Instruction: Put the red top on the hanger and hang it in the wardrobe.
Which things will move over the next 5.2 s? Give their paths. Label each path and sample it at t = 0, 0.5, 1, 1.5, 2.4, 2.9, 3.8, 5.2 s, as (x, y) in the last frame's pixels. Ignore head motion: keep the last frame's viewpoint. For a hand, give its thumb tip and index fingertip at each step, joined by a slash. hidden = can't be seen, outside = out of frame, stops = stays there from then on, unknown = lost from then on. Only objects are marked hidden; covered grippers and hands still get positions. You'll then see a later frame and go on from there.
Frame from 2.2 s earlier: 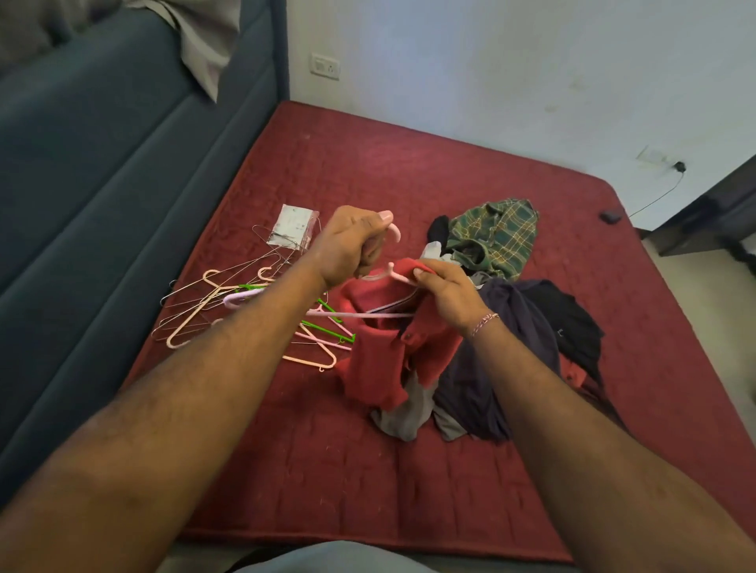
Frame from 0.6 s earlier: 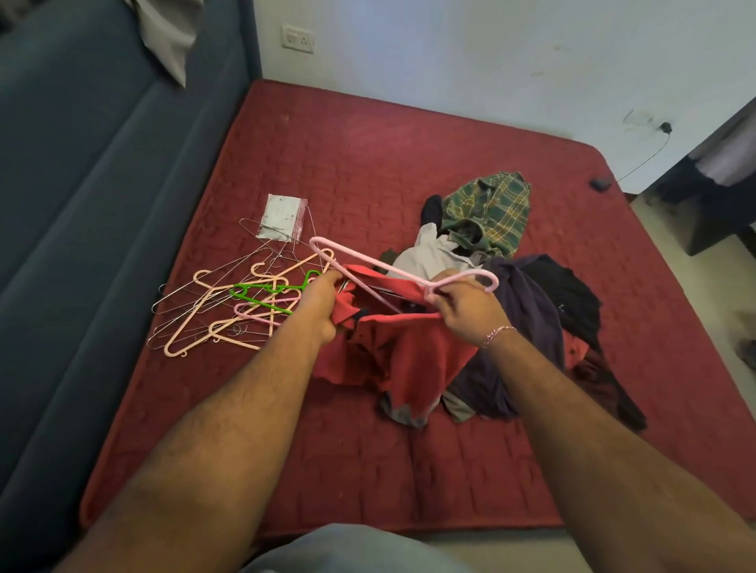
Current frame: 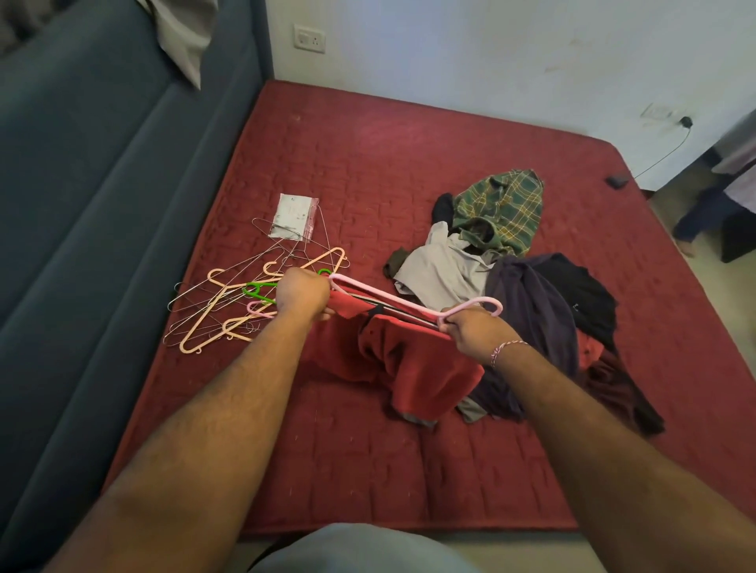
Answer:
red polo shirt: (402, 358) (395, 364) (398, 373) (408, 362) (124, 564) hidden hidden hidden
pink plastic hanger: (419, 313) (419, 328) (403, 328) (399, 300) outside hidden hidden hidden
left hand: (319, 287)/(329, 289) (329, 301)/(331, 305) (319, 305)/(324, 301) (349, 285)/(347, 282) outside unknown
right hand: (450, 331)/(448, 340) (448, 344)/(444, 347) (433, 340)/(429, 339) (411, 313)/(416, 314) (71, 314)/(45, 304) unknown

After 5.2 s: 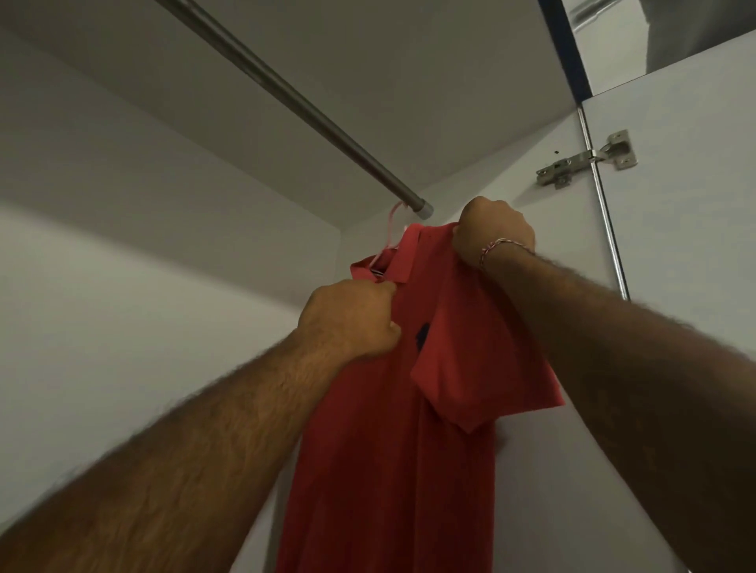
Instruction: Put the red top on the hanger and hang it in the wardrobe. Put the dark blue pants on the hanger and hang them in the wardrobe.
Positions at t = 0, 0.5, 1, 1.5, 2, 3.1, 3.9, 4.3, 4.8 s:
red polo shirt: (413, 396) (427, 385) (483, 451) outside hidden hidden hidden hidden hidden
pink plastic hanger: (387, 254) (403, 228) (425, 243) hidden hidden hidden hidden hidden hidden
left hand: (394, 318)/(389, 295) (405, 306)/(394, 289) (448, 351)/(433, 288) unknown
right hand: (468, 226)/(474, 222) (486, 200)/(497, 196) (519, 265)/(530, 244) unknown

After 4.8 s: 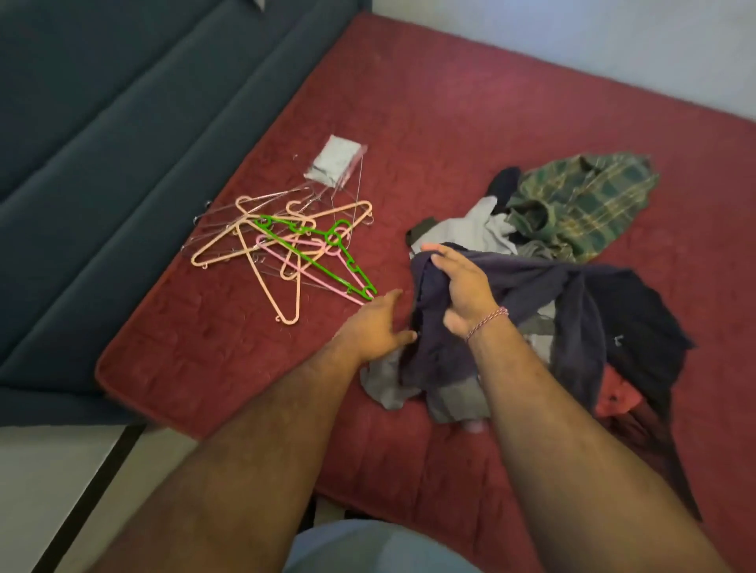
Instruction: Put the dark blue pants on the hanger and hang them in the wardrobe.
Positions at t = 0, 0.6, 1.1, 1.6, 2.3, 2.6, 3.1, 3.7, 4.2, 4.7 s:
dark blue pants: (520, 307) (380, 280) (341, 149) outside outside outside outside outside outside outside
left hand: (413, 338)/(397, 292) (343, 199)/(327, 189) (151, 129)/(142, 142) outside unknown
right hand: (432, 260)/(419, 251) (416, 74)/(429, 87) outside outside unknown

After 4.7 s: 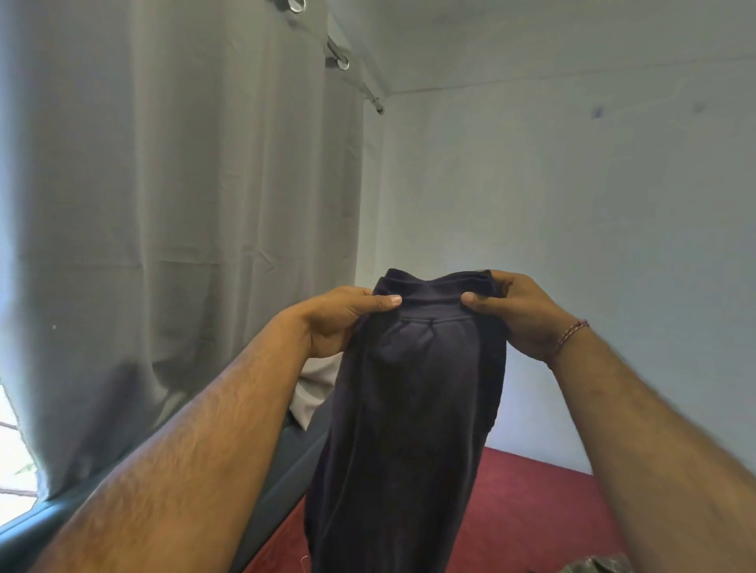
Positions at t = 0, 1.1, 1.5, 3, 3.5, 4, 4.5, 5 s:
dark blue pants: (408, 419) (454, 361) outside outside stops
left hand: (400, 305)/(405, 312) (458, 292)/(458, 283) outside outside outside outside outside outside
right hand: (465, 299)/(455, 287) (531, 301)/(527, 286) outside outside outside outside outside outside

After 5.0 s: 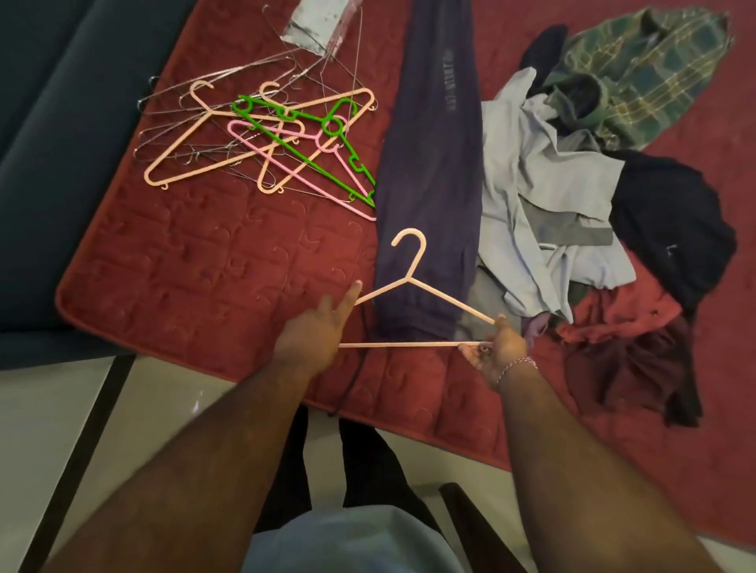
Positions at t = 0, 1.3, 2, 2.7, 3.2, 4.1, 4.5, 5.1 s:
dark blue pants: (431, 177) (432, 211) (424, 155) (425, 80) outside outside outside outside
peach plastic hanger: (411, 307) (407, 295) (426, 59) outside hidden hidden hidden hidden
left hand: (333, 349)/(354, 285) (337, 333)/(350, 291) (311, 113)/(330, 40) outside outside unknown
right hand: (497, 315)/(486, 331) (413, 306)/(419, 302) (473, 214)/(462, 207) (476, 246)/(495, 200) outside unknown

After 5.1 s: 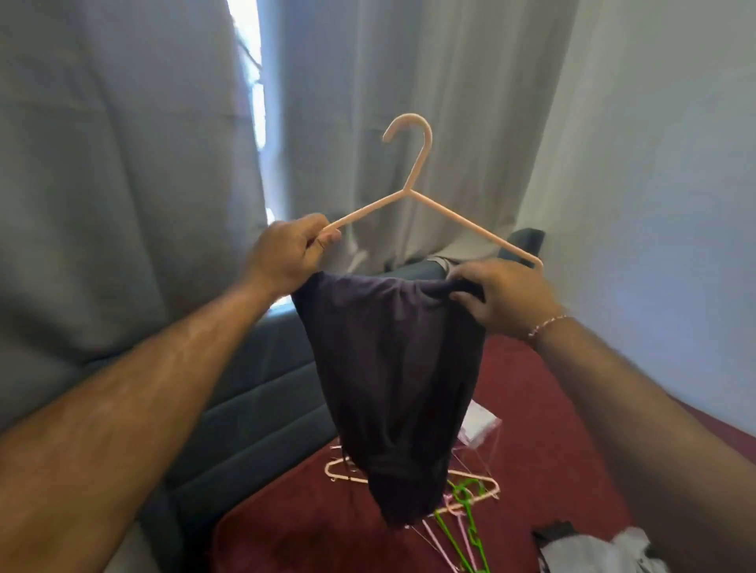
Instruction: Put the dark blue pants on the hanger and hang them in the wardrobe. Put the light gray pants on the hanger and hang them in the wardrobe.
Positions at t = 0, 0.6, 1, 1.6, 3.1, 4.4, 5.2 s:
dark blue pants: (396, 384) outside hidden hidden hidden hidden hidden
right hand: (457, 293)/(453, 278) outside unknown

